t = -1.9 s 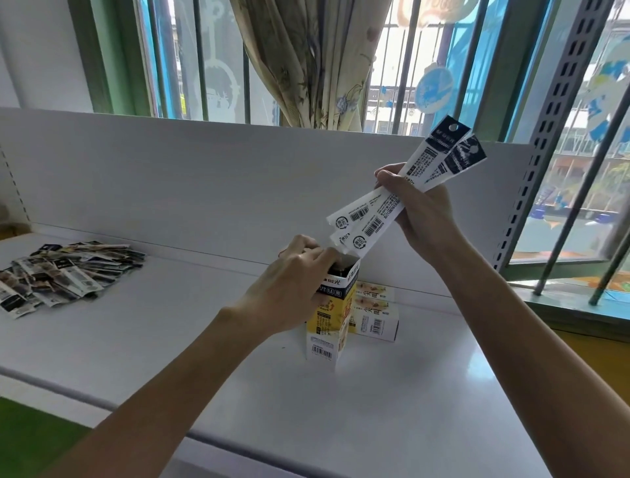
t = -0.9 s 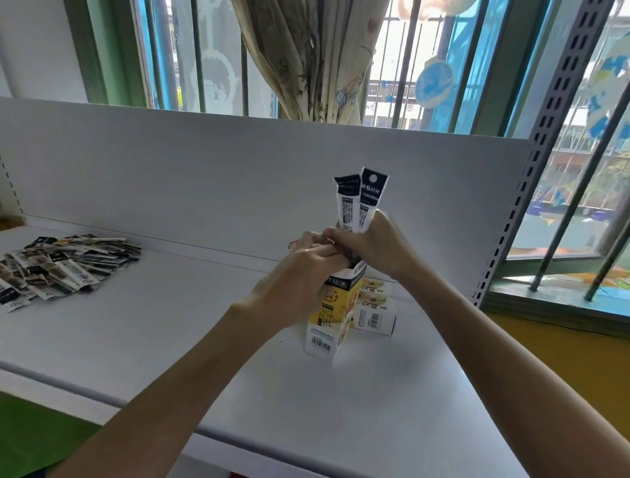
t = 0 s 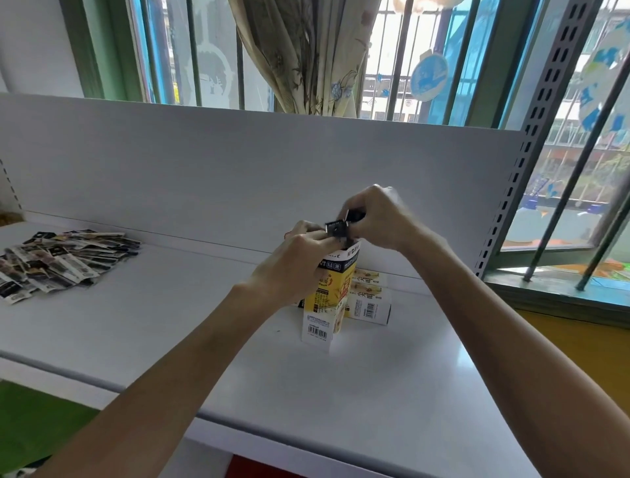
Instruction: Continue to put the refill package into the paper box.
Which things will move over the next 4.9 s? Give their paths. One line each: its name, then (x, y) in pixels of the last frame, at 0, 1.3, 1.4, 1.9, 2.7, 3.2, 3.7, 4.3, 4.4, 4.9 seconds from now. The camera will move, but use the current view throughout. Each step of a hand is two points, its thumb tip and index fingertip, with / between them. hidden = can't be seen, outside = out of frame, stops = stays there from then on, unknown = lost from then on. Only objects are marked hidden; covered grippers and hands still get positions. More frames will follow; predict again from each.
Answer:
yellow and white paper box: (330, 296) (328, 289) (329, 287) (328, 287) (360, 316) stops
left hand: (321, 266)/(345, 236) (322, 262)/(320, 232) (322, 263)/(319, 230) (308, 255)/(288, 225) (131, 320)/(134, 299) outside outside outside outside outside
right hand: (340, 227)/(333, 224) (347, 216)/(328, 214) (372, 197)/(357, 183) (317, 297)/(321, 264) (188, 276)/(191, 249) outside (23, 271)/(28, 268) outside outside outside

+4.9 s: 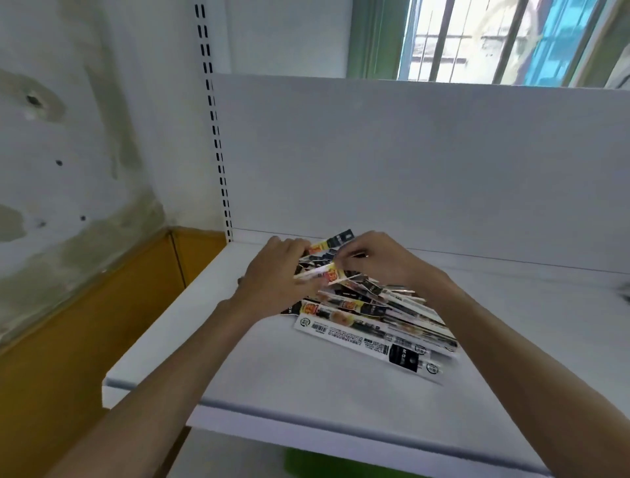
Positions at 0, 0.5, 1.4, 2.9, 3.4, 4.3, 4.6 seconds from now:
yellow and white paper box: (587, 321) (587, 321) (587, 321) outside (621, 348) (611, 310) (608, 305)
bunch of black-and-white refill packages: (313, 258) (299, 255) (358, 270) outside outside outside outside
left hand: (324, 270)/(312, 245) (309, 244)/(312, 244) (376, 247)/(382, 263) outside outside outside outside
right hand: (336, 259)/(331, 268) (371, 290)/(375, 286) (388, 208)/(391, 217) outside outside outside outside

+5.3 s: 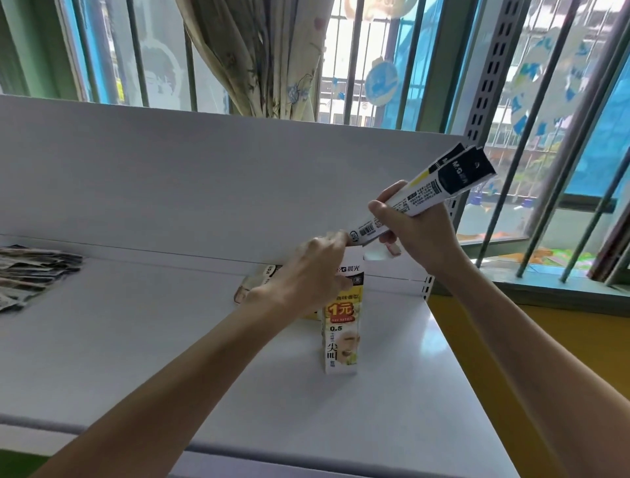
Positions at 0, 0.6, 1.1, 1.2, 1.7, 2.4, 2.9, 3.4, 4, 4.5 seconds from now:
yellow and white paper box: (343, 315) (354, 319) (352, 320) (351, 321) (348, 322) (347, 318) (343, 320) (344, 315) (333, 315) (293, 328)
bunch of black-and-white refill packages: (418, 197) (410, 178) (385, 211) (380, 210) (368, 219) (352, 238) (362, 258) hidden hidden hidden
left hand: (351, 275)/(350, 241) (350, 286)/(361, 272) (344, 291)/(359, 274) (344, 292)/(361, 274) (351, 289)/(363, 265) (351, 282)/(375, 249) (345, 280)/(363, 255) (346, 281)/(372, 252) (328, 288)/(331, 252) (259, 270)/(239, 268)
right hand: (371, 204)/(377, 205) (361, 189)/(369, 195) (350, 241)/(349, 239) (348, 239)/(346, 234) (342, 210)/(351, 218) (359, 245)/(360, 244) (360, 243)/(334, 255) (365, 255)/(348, 266) (366, 230)/(354, 210) (306, 340)/(294, 297)

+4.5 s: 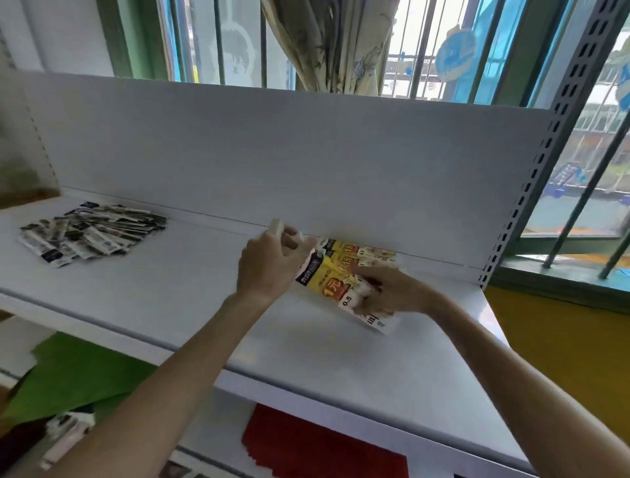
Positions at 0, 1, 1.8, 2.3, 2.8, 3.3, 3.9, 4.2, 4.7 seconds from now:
bunch of black-and-white refill packages: hidden hidden hidden outside (18, 203) (23, 200) (15, 192) (21, 196) (144, 234)
left hand: (316, 234)/(297, 232) outside outside outside/(19, 208) (21, 204)/(32, 200) (24, 191)/(35, 195) (21, 180)/(41, 193) (23, 187)/(35, 194) (108, 246)/(114, 248)
right hand: (353, 306)/(343, 267) outside (35, 218)/(50, 211) (9, 210)/(13, 209) (102, 210)/(110, 210) (30, 199)/(37, 197) (18, 183)/(16, 184) (27, 181)/(38, 189) (147, 220)/(143, 225)

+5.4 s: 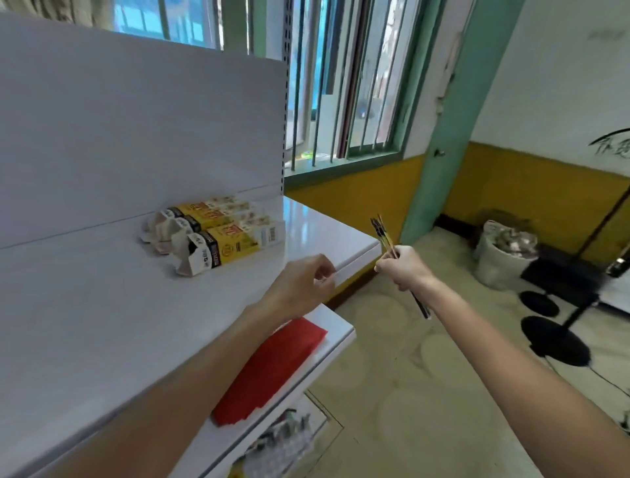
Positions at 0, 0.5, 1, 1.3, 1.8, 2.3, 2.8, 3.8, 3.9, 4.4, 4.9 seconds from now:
yellow and white paper box: (209, 225) (209, 225) (197, 228) (181, 192) (214, 241) (217, 243) (213, 245) (206, 225) stops
bunch of black-and-white refill packages: (399, 266) (235, 185) (208, 206) (208, 174) (274, 132) (253, 96) (226, 181) hidden hidden hidden hidden
left hand: (333, 274)/(335, 270) (199, 206)/(204, 201) (168, 236)/(171, 230) (191, 223)/(187, 215) (244, 197)/(217, 189) (253, 205)/(227, 197) (251, 201)/(228, 197) (209, 260)/(189, 248) (210, 265)/(193, 252) outside unknown
right hand: (380, 266)/(384, 265) (232, 191)/(238, 196) (208, 222)/(205, 211) (206, 193)/(203, 175) (251, 128)/(250, 132) (226, 85)/(232, 97) (215, 102)/(203, 96) (243, 241)/(217, 223) (241, 239)/(215, 220) outside unknown

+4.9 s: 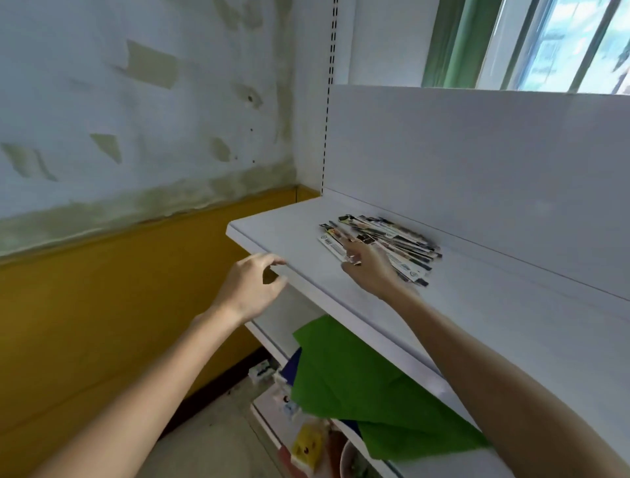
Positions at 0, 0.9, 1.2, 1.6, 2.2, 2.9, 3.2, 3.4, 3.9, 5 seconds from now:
bunch of black-and-white refill packages: hidden (333, 222) (316, 202) (310, 207) (329, 207) (328, 204) (345, 209) (399, 219) outside outside
left hand: (285, 271)/(286, 255) (329, 219)/(332, 199) (315, 202)/(320, 200) (313, 201)/(320, 197) (335, 202)/(339, 202) (334, 197)/(341, 192) (348, 206)/(352, 207) (370, 224)/(372, 223) (587, 390)/(595, 393) outside
right hand: (343, 263)/(344, 245) (347, 217)/(346, 223) (348, 208)/(357, 202) (339, 210)/(344, 212) (357, 233)/(365, 232) (333, 199)/(339, 199) (347, 198)/(344, 201) (400, 204)/(398, 210) outside outside

